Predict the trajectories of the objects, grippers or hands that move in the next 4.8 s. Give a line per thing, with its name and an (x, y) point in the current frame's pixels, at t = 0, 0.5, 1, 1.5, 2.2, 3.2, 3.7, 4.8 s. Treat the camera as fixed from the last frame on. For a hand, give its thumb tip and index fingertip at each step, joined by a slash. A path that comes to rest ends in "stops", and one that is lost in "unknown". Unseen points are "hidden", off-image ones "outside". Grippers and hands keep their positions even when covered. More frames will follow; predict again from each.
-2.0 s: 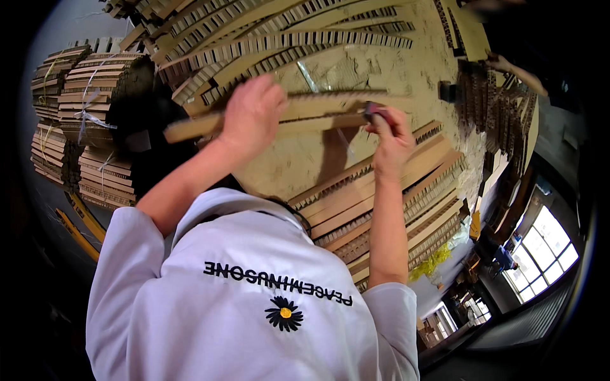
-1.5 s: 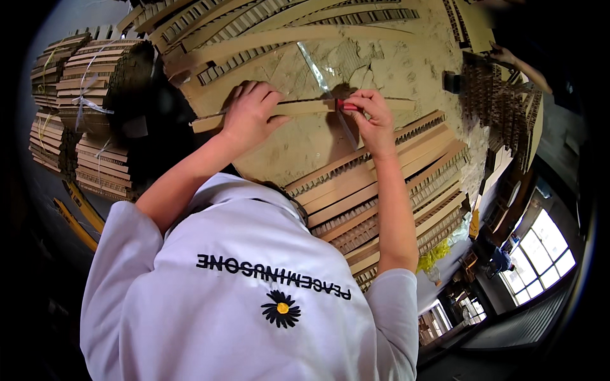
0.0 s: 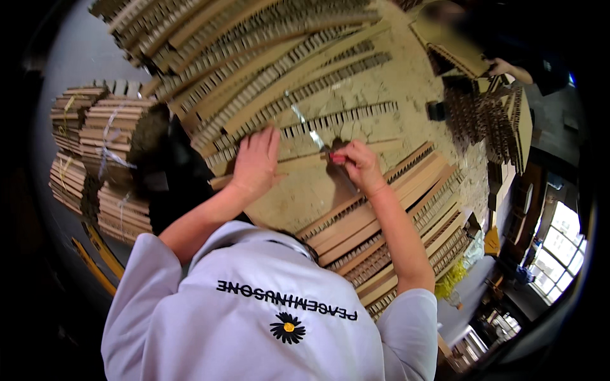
red and black hand stamp: (336, 157) (393, 232) (355, 246) (351, 191) (341, 178) (342, 185) (341, 184) (341, 196)
honeycomb cardboard strip: (303, 161) (305, 85) stops
honeycomb cardboard strip: (367, 193) (367, 193) (367, 193) (340, 155) (311, 111) stops
honeycomb cardboard strip: hidden hidden (371, 207) (349, 168) (320, 126) stops
honeycomb cardboard strip: hidden hidden (374, 214) (358, 176) (343, 150) (335, 146) (334, 138) (322, 134)
honeycomb cardboard strip: hidden hidden hidden hidden (349, 158) (340, 162) (340, 162) (330, 156)
left hand: (281, 173)/(280, 132) (259, 70)/(262, 33) (298, 123)/(307, 116) (325, 177)/(323, 163) (295, 174)/(308, 152) (292, 167)/(290, 155) (294, 168)/(291, 157) (304, 184)/(301, 171)
right hand: (342, 161)/(338, 155) (392, 234)/(396, 230) (358, 247)/(359, 242) (356, 197)/(352, 193) (348, 182)/(342, 181) (347, 186)/(344, 183) (348, 184)/(344, 182) (347, 199)/(342, 199)

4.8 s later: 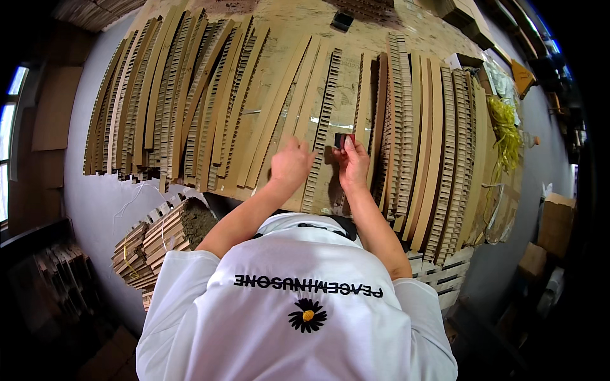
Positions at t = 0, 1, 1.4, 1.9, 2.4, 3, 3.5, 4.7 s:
red and black hand stamp: (343, 140) (341, 121) (359, 124) (389, 138) (423, 158) (396, 153) (375, 148) (370, 143)
honeycomb cardboard strip: (322, 129) (348, 114) (328, 124) (321, 121) stops
honeycomb cardboard strip: hidden hidden hidden (373, 132) (338, 127) (333, 127) (333, 127) (340, 127)
left hand: (313, 157)/(303, 151) (277, 134)/(260, 118) (315, 152)/(312, 139) (368, 162)/(363, 159) (356, 154)/(346, 147) (368, 144)/(351, 138) (348, 156)/(339, 145) (350, 157)/(352, 149)
right hand: (349, 137)/(346, 142) (347, 118)/(345, 119) (361, 123)/(360, 124) (397, 139)/(393, 139) (426, 160)/(423, 156) (403, 155)/(399, 151) (379, 146)/(376, 146) (373, 140)/(372, 141)

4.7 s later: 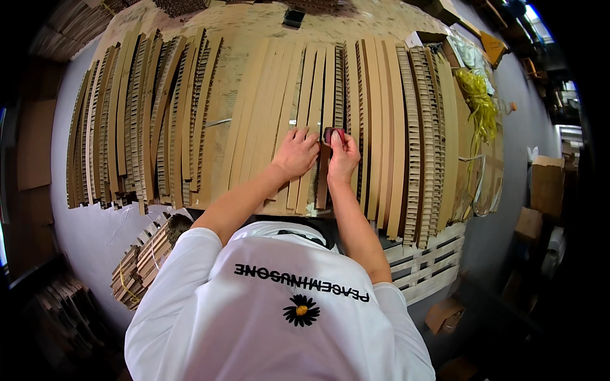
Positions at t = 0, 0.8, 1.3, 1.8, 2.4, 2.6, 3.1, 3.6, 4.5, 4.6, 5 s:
red and black hand stamp: (333, 136) (337, 127) (333, 129) (330, 118) (337, 111) (337, 105) (325, 115) (324, 112) (274, 78) (249, 85) (223, 101)
honeycomb cardboard strip: (239, 114) (239, 114) (239, 114) (239, 114) (239, 114) (239, 114) (231, 119) (230, 119) (226, 132) stops
honeycomb cardboard strip: (249, 116) (249, 116) (249, 116) (249, 116) (249, 116) (249, 116) (242, 120) (240, 119) (234, 132) stops
honeycomb cardboard strip: (259, 118) (259, 118) (259, 118) (259, 118) (259, 118) (259, 118) (253, 120) (252, 120) (240, 132) stops
honeycomb cardboard strip: (270, 120) (270, 120) (270, 120) (270, 120) (270, 120) (270, 120) (263, 122) (260, 121) (252, 134) stops
honeycomb cardboard strip: (281, 122) (281, 122) (281, 122) (281, 122) (281, 122) (281, 122) (273, 123) (271, 123) (246, 132) stops
honeycomb cardboard strip: (300, 126) (290, 122) (290, 122) (290, 122) (290, 122) (290, 122) (284, 124) (280, 124) (256, 133) stops
left hand: (316, 153)/(316, 145) (321, 169)/(322, 160) (310, 160)/(310, 152) (322, 154)/(321, 146) (329, 165)/(333, 156) (331, 171)/(334, 162) (237, 136)/(221, 129) (235, 134)/(218, 124) (233, 135)/(214, 127) (234, 141)/(215, 134) (241, 147)/(225, 137)
right hand: (335, 133)/(335, 134) (341, 125)/(339, 127) (338, 124)/(336, 125) (336, 116)/(335, 115) (342, 107)/(341, 108) (342, 103)/(340, 106) (332, 113)/(327, 115) (329, 111)/(327, 112) (276, 76)/(275, 74) (252, 84)/(251, 80) (226, 103)/(220, 100)

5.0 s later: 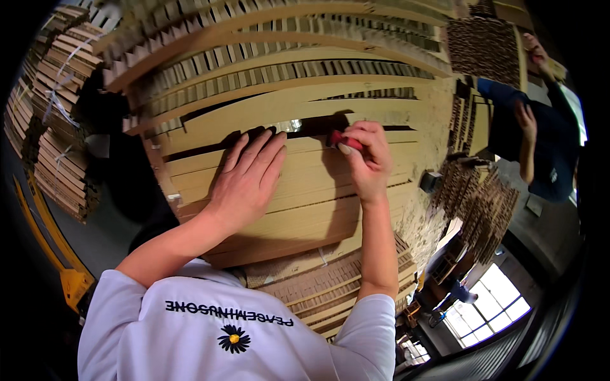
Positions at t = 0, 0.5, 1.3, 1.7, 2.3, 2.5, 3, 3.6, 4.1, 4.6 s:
red and black hand stamp: (343, 141) (340, 142) (335, 142) (334, 141) (352, 155) (349, 156) (347, 156) (344, 154) (399, 151) (352, 171)
left hand: (271, 176)/(280, 150) (260, 177)/(278, 145) (261, 173)/(285, 157) (256, 173)/(286, 156) (258, 174)/(285, 158) (258, 175)/(285, 159) (257, 175)/(285, 158) (260, 177)/(285, 165) stops
right hand: (338, 144)/(345, 137) (337, 148)/(341, 135) (332, 148)/(337, 133) (335, 146)/(338, 133) (348, 162)/(355, 148) (347, 164)/(352, 151) (343, 163)/(347, 149) (341, 160)/(345, 147) (376, 162)/(386, 149) (352, 178)/(353, 167)

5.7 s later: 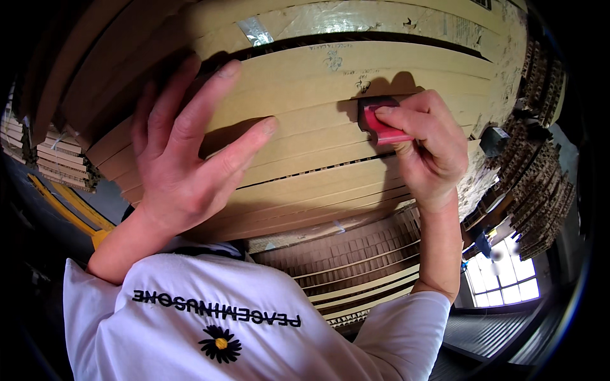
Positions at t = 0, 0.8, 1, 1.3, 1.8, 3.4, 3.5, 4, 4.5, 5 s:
red and black hand stamp: (382, 121) (384, 144) (384, 141) (384, 138) (382, 139) (384, 150) (384, 151) (380, 142) (385, 173) (379, 164)
left hand: (225, 143)/(261, 120) (248, 145)/(268, 121) (245, 147)/(266, 120) unknown
right hand: (379, 128)/(381, 110) (384, 149)/(387, 137) (382, 148)/(386, 135) (381, 147)/(384, 133) (387, 144)/(382, 131) (387, 154)/(386, 145) (387, 153)/(386, 144) (384, 149)/(382, 139) (385, 177)/(388, 170) (383, 167)/(381, 161)

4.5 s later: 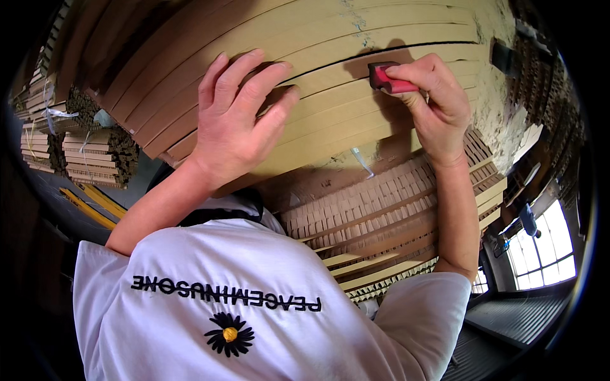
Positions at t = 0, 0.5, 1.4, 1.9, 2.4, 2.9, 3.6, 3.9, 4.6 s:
red and black hand stamp: (389, 78) (381, 73) (433, 58) (387, 93) (387, 93) (385, 94) (414, 108) (390, 109) (385, 109)
left hand: (273, 110)/(289, 96) (271, 113)/(292, 97) (289, 127)/(309, 113) (285, 128)/(305, 113) (285, 128)/(306, 114) (286, 132)/(305, 117) (292, 137)/(313, 124) stops
right hand: (391, 85)/(389, 71) (389, 79)/(380, 65) (421, 70)/(425, 56) (388, 100)/(386, 87) (392, 102)/(385, 87) (399, 100)/(384, 87) (410, 117)/(413, 101) (393, 117)/(390, 104) (392, 112)/(386, 105)

